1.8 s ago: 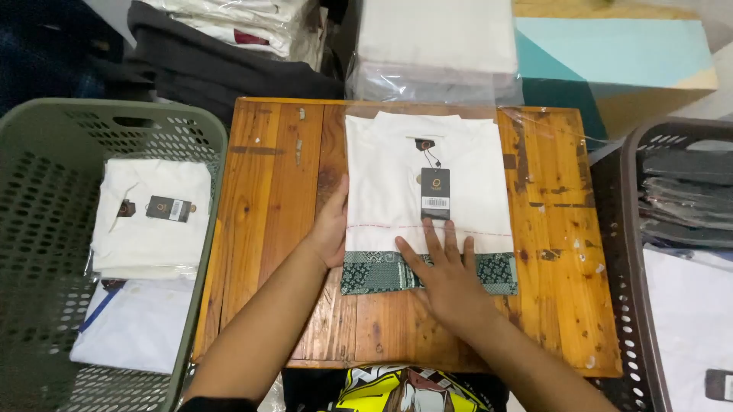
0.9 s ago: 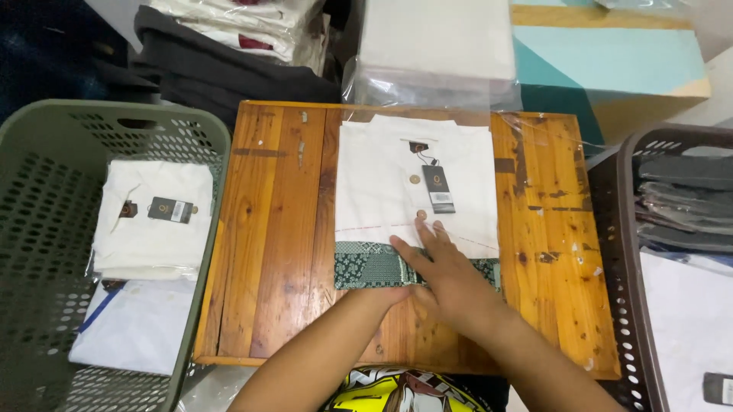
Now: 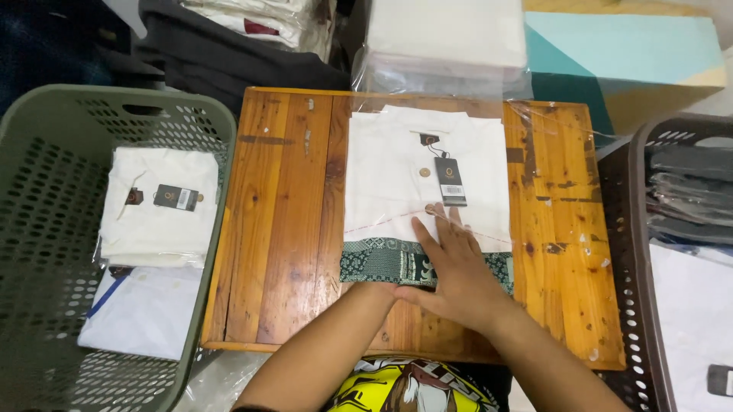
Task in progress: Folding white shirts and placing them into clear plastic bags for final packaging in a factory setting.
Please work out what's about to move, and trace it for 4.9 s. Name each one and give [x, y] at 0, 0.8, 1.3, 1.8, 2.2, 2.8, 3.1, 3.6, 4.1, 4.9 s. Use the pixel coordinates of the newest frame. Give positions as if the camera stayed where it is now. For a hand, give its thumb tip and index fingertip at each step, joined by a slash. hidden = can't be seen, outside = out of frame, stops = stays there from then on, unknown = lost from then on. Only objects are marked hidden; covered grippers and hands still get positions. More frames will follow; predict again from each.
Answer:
folded white shirt with green patterned band: [427, 197] [425, 201] [421, 200] [425, 187] [420, 187] [422, 176] [421, 176] [422, 165] [422, 168] [419, 182]
clear plastic bag: [428, 147] [426, 153] [424, 156] [428, 147] [423, 151] [423, 145] [423, 147] [423, 140] [423, 145] [419, 159]
left hand: [337, 216]/[377, 214] [343, 230]/[380, 227] [365, 216]/[404, 212] [376, 216]/[416, 210] [378, 219]/[419, 214] [372, 211]/[414, 202] [378, 215]/[415, 197] [395, 230]/[406, 233] [425, 228]/[427, 229] [420, 263]/[425, 261]
right hand: [390, 294]/[413, 220] [390, 304]/[396, 226] [426, 287]/[407, 247] [428, 267]/[409, 213] [427, 282]/[404, 221] [423, 249]/[406, 215] [412, 249]/[401, 221] [410, 227]/[401, 191] [428, 234]/[416, 201] [429, 260]/[410, 224]

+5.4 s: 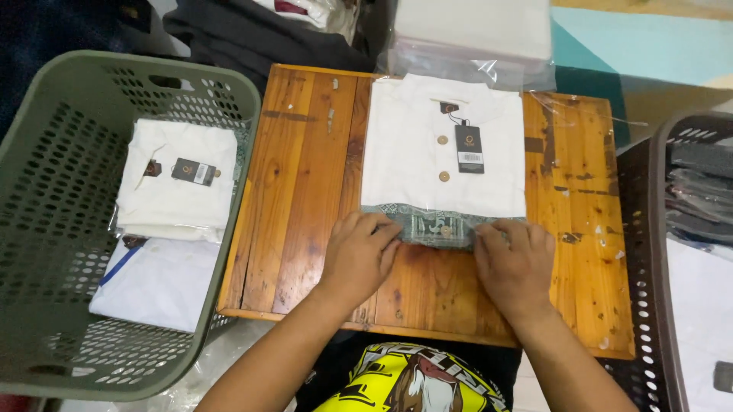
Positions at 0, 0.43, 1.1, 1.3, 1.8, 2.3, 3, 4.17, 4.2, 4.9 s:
folded white shirt with green patterned band: [444, 162] [447, 166] [449, 167] [449, 164] [450, 159] [449, 159] [447, 160] [443, 141] stops
left hand: [396, 242]/[399, 231] [381, 248]/[393, 234] [433, 235]/[459, 213] [441, 218]/[452, 212] [446, 221]/[448, 225] [442, 228]/[425, 172] [396, 172]/[402, 171] [385, 180]/[380, 169] [381, 180]/[376, 169] [387, 182]/[380, 170]
right hand: [482, 234]/[481, 230] [435, 285]/[438, 262] [435, 251]/[458, 211] [429, 252]/[452, 214] [437, 235]/[441, 193] [439, 229]/[433, 187] [437, 226]/[417, 187] [430, 223]/[428, 173] [430, 228]/[432, 176] [409, 217]/[408, 181]

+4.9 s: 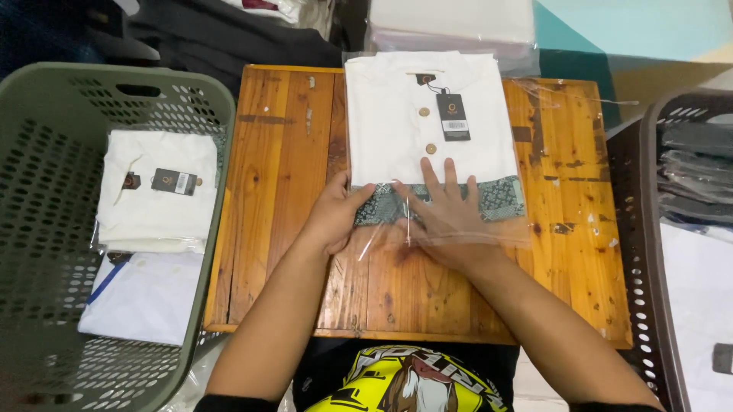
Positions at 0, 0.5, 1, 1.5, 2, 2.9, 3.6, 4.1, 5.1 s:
folded white shirt with green patterned band: [432, 137] [432, 134] [432, 134] [431, 135] [437, 136] [438, 169] [427, 212] [435, 227] [430, 236]
clear plastic bag: [433, 149] [433, 148] [432, 148] [432, 150] [439, 150] [456, 173] [436, 207] [438, 216] [430, 225]
left hand: [373, 183]/[366, 170] [377, 189]/[368, 176] [370, 187]/[363, 173] [352, 199]/[340, 177] [376, 187]/[375, 167] [337, 157]/[296, 111] [363, 223]/[351, 211] [386, 320]/[385, 322] [362, 129]/[362, 128]
right hand: [396, 220]/[394, 182] [392, 209]/[390, 174] [439, 237]/[453, 187] [540, 239]/[542, 241] [438, 224]/[444, 173] [567, 182]/[546, 180] [505, 156]/[497, 174] [459, 126]/[475, 147] [519, 149]/[539, 131]

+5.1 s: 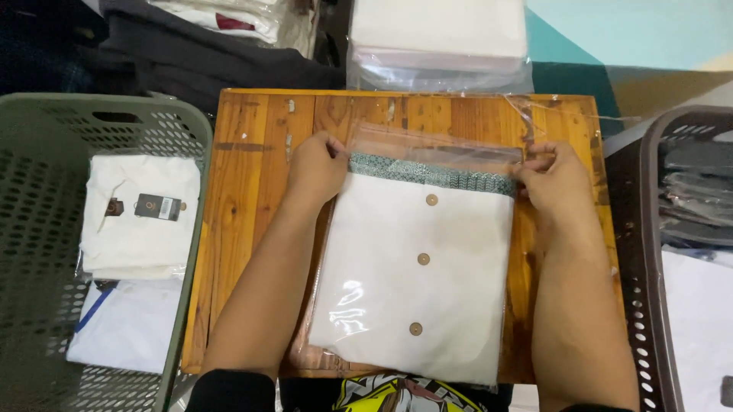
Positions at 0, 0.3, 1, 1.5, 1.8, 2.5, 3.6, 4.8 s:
left hand: [343, 155]/[343, 154] [345, 155]/[345, 149] [379, 164]/[376, 141] [386, 166]/[387, 161] [399, 168]/[398, 163] [360, 147]/[359, 131] [339, 139]/[342, 133] [339, 154]/[347, 142]
right hand: [510, 171]/[532, 152] [514, 167]/[531, 144] [457, 170]/[462, 133] [440, 175]/[447, 156] [419, 180]/[419, 157] [455, 157]/[464, 138] [348, 131]/[343, 126] [344, 135]/[345, 136]

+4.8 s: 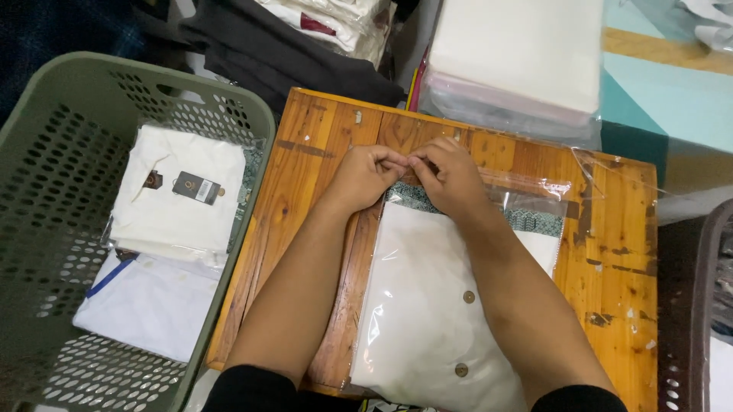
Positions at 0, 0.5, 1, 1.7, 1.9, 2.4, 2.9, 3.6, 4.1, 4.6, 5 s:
folded white shirt with green patterned band: [455, 298] [455, 298] [477, 297] [490, 290] [471, 264] [462, 255] [465, 255] [461, 254] [464, 258] [461, 290] [453, 297]
clear plastic bag: [457, 286] [457, 286] [479, 282] [492, 275] [473, 250] [465, 244] [467, 244] [464, 243] [467, 245] [463, 278] [455, 286]
thin clear adhesive liner strip: hidden [430, 155] [530, 138] [588, 139] [613, 152] outside [661, 149] stops
left hand: [400, 175]/[410, 164] [392, 170]/[404, 152] [383, 158]/[391, 141] [424, 190]/[423, 151] [392, 174]/[387, 135] [401, 166]/[376, 130] [406, 164]/[391, 149] [397, 173]/[381, 150] [394, 172]/[378, 130] [407, 219]/[404, 155] [447, 207]/[441, 169]
right hand: [412, 158]/[411, 160] [448, 133]/[445, 137] [561, 112]/[556, 122] [614, 126]/[608, 132] [660, 155]/[652, 159] outside [667, 178]/outside [557, 194]/[573, 177] [549, 209]/[579, 161] [532, 246]/[566, 161] [548, 193]/[569, 158]

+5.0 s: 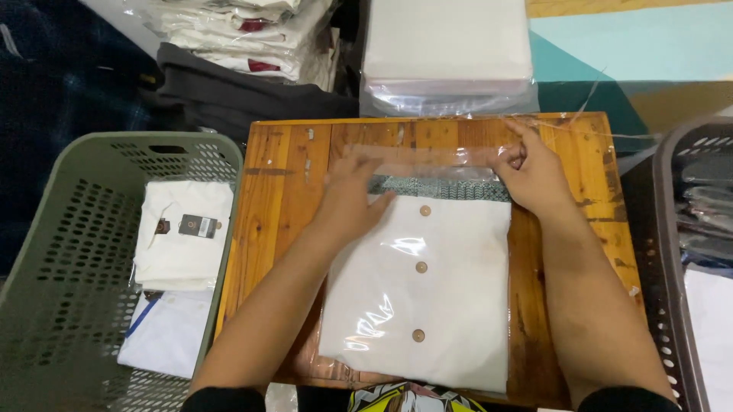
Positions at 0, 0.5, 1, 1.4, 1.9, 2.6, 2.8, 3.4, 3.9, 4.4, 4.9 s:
left hand: [391, 194]/[381, 162] [432, 199]/[436, 171] [433, 191]/[436, 178] [427, 178]/[430, 155] [421, 163]/[413, 139] [420, 183]/[427, 178] [417, 182]/[423, 179] [411, 180]/[421, 180] [413, 176]/[425, 176] [414, 176]/[420, 181] [413, 176]/[417, 176]
right hand: [492, 162]/[507, 125] [495, 160]/[502, 126] [493, 159]/[500, 125] [489, 161]/[497, 127] [496, 155]/[501, 128] [484, 182]/[496, 130] [491, 187]/[487, 144] [483, 185]/[480, 167] [492, 185]/[488, 160] [496, 185]/[494, 158] [499, 178]/[499, 162]

